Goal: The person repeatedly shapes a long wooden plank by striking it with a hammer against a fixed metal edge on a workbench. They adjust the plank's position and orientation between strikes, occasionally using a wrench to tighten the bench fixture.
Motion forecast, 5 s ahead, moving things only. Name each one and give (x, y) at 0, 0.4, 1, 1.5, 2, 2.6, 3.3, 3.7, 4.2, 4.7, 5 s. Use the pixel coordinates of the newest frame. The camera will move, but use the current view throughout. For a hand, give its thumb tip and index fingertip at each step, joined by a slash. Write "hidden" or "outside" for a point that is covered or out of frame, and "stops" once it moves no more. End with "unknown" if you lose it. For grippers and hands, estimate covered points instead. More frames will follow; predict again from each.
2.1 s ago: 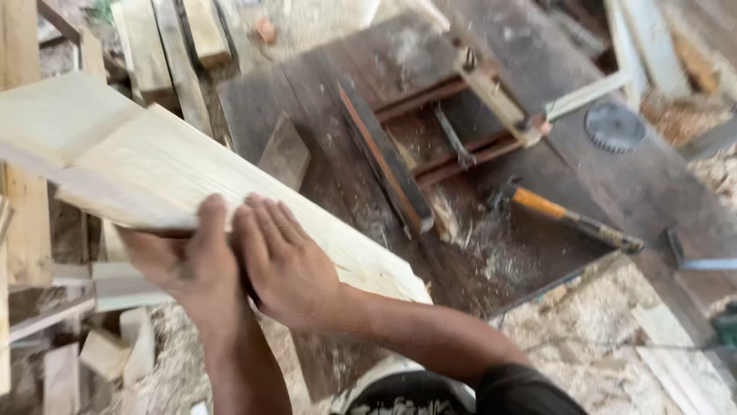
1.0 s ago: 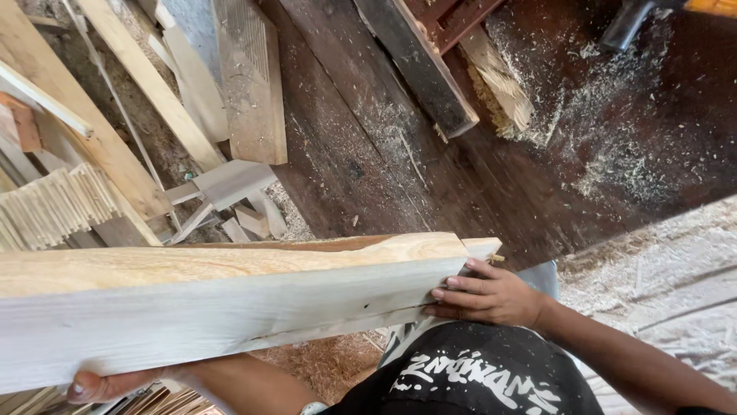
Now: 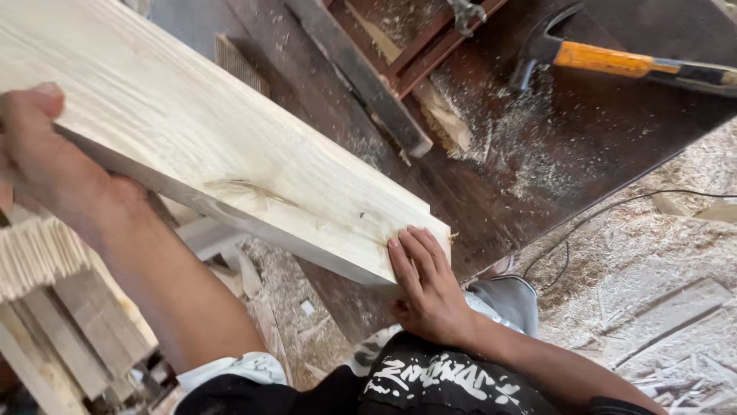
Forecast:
long pale wooden plank with tenon ends: (196, 144) (209, 86) (256, 27) (349, 51) (368, 70) (371, 73) (319, 60) (153, 190) (173, 398) (285, 316) (297, 305)
left hand: (55, 120)/(15, 102) (277, 128)/(182, 110) (284, 17)/outside outside outside/(357, 2) outside/(359, 5) (301, 17)/outside (141, 283)/(99, 254) (105, 402)/(112, 363) (272, 283)/(281, 270) (282, 278)/(290, 269)
right hand: (399, 304)/(391, 247) (399, 267)/(394, 209) (374, 177)/(371, 120) (380, 158)/(395, 111) (387, 154)/(404, 111) (391, 156)/(409, 113) (385, 177)/(384, 137) (350, 265)/(359, 230) (352, 330)/(352, 295) (385, 322)/(389, 301) (389, 314)/(406, 291)

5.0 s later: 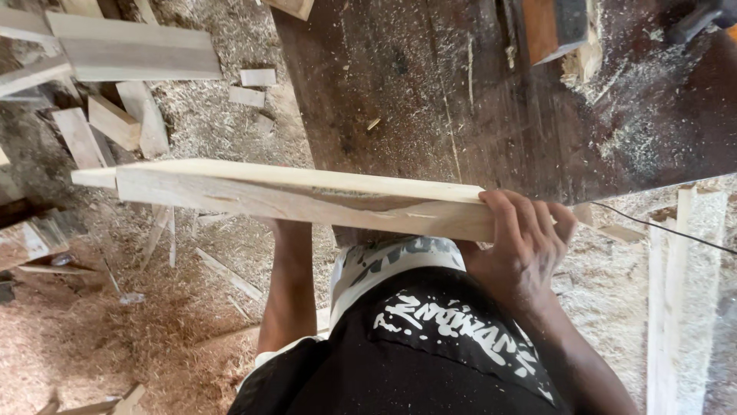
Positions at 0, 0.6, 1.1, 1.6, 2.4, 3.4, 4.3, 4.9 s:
long pale wooden plank with tenon ends: (311, 198) (310, 196) (359, 181) (494, 182) (487, 182) (487, 171) (493, 181) (503, 182)
left hand: (274, 163)/(279, 154) (278, 165)/(289, 156) (303, 198)/(318, 200) (482, 230)/(524, 202) (471, 216)/(531, 203) (476, 208)/(538, 197) (473, 220)/(525, 208) (482, 221)/(536, 210)
right hand: (452, 219)/(489, 196) (442, 228)/(495, 194) (539, 204)/(578, 180) (619, 225)/(664, 206) (600, 236)/(633, 213) (517, 289)/(514, 288) (508, 279)/(504, 279) (505, 276)/(503, 276)

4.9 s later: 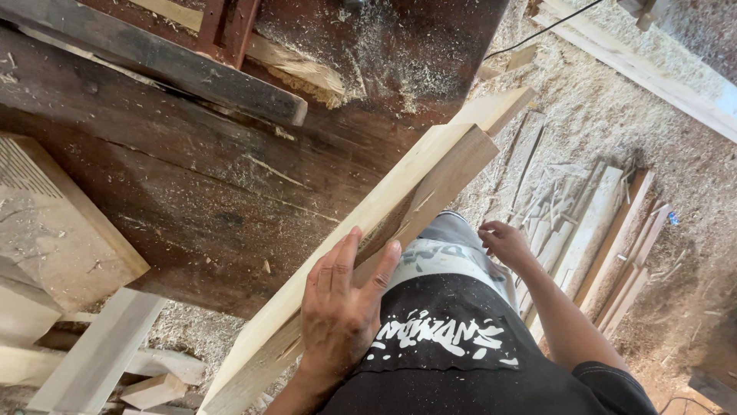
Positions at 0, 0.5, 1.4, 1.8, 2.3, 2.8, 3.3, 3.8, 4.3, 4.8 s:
long pale wooden plank with tenon ends: (363, 236) (363, 236) (353, 244) (348, 252) (368, 238) stops
left hand: (374, 278)/(394, 247) (393, 284)/(404, 247) (400, 277)/(399, 258) (402, 277)/(398, 256) (365, 296)/(363, 288) (378, 328)/(381, 332) (392, 297)/(396, 309) (342, 318)/(350, 328) (344, 319)/(356, 331) (348, 306)/(359, 327)
right hand: (479, 233)/(480, 231) (473, 232)/(472, 230) (470, 230)/(470, 229) (470, 228)/(469, 226) (637, 79)/(639, 73) (666, 39)/(668, 33) (604, 96)/(600, 79) (610, 76)/(611, 55) (573, 66)/(568, 43) (567, 84)/(571, 55)

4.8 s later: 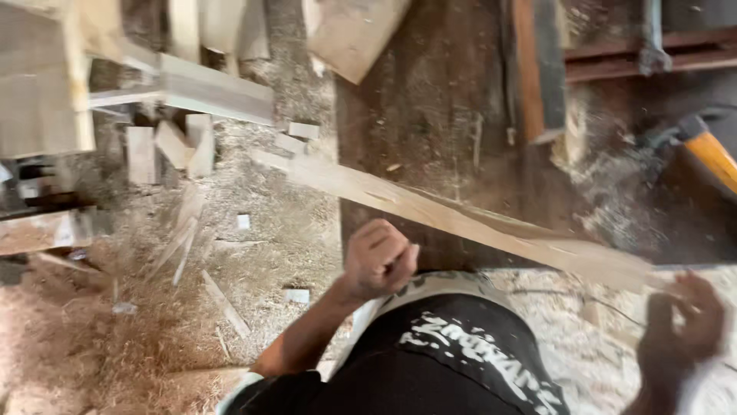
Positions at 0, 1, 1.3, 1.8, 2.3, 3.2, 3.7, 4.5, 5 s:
long pale wooden plank with tenon ends: (455, 219) (455, 219) (366, 189) (402, 187) stops
claw hammer with orange and black handle: (714, 156) (714, 156) (688, 178) (706, 161) outside outside (505, 29) outside outside
left hand: (408, 247)/(399, 265) (470, 271)/(440, 275) (510, 267)/(490, 251) (540, 180)/(547, 142) (531, 171)/(531, 147) (546, 167)/(538, 143) (533, 158)/(543, 125) (534, 150)/(531, 106) (537, 150)/(533, 118)
right hand: (659, 298)/(679, 287) (710, 254)/(722, 233) (680, 210)/(716, 190) (712, 185)/(727, 175) outside outside (492, 42)/(490, 46) outside outside

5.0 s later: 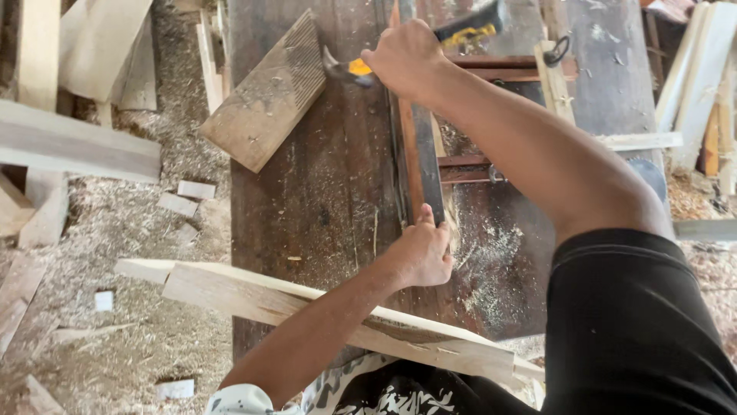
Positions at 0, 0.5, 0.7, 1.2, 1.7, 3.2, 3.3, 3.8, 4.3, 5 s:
claw hammer with orange and black handle: (403, 52) (547, 229) (520, 251) (508, 124) (409, 139) (532, 240) stops
steel combination wrench: (495, 174) (495, 174) (495, 174) (495, 174) (495, 174) (495, 174) (495, 174) outside outside (695, 135)
left hand: (444, 256)/(434, 224) (436, 252)/(431, 213) (445, 252)/(432, 212) (450, 260)/(435, 217) (445, 254)/(434, 217) (465, 188)/(452, 192) (461, 193)/(448, 195) (476, 180)/(462, 187) (485, 175)/(472, 181) (492, 180)/(482, 184)
right hand: (389, 70)/(378, 61) (551, 240)/(549, 223) (527, 261)/(527, 258) (518, 148)/(499, 124) (420, 166)/(417, 163) (522, 157)/(530, 164) (506, 128)/(517, 136) (626, 134)/(620, 142) (663, 139)/(684, 152) (660, 152)/(678, 153)

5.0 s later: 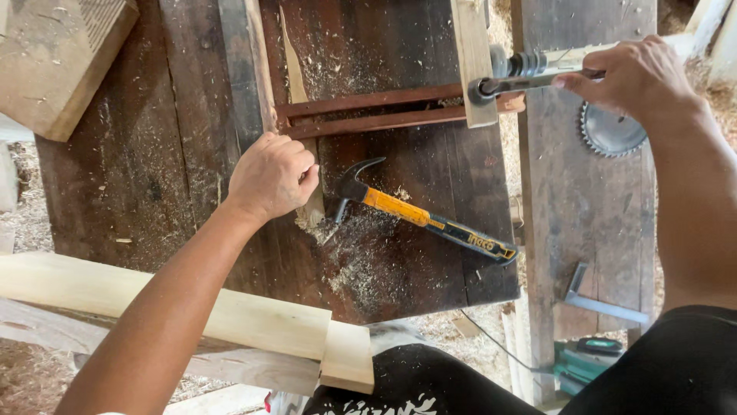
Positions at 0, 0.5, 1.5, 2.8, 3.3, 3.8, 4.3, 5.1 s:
long pale wooden plank with tenon ends: (127, 317) (127, 317) (127, 317) (127, 317) (127, 317) (223, 345) (203, 347) (189, 345)
steel combination wrench: (541, 81) (528, 89) outside (372, 35) (360, 128) (360, 128) hidden hidden
left hand: (313, 168)/(299, 176) (311, 166)/(297, 176) (304, 168)/(290, 178) (295, 196)/(283, 198) outside outside outside (148, 383)/(170, 375)
right hand: (563, 87)/(591, 83) (546, 99)/(576, 117) (611, 18)/(623, 17) (364, 54)/(367, 70) (371, 268)/(368, 233) (387, 366)/(402, 354) (379, 376)/(389, 371) (352, 371)/(346, 366)

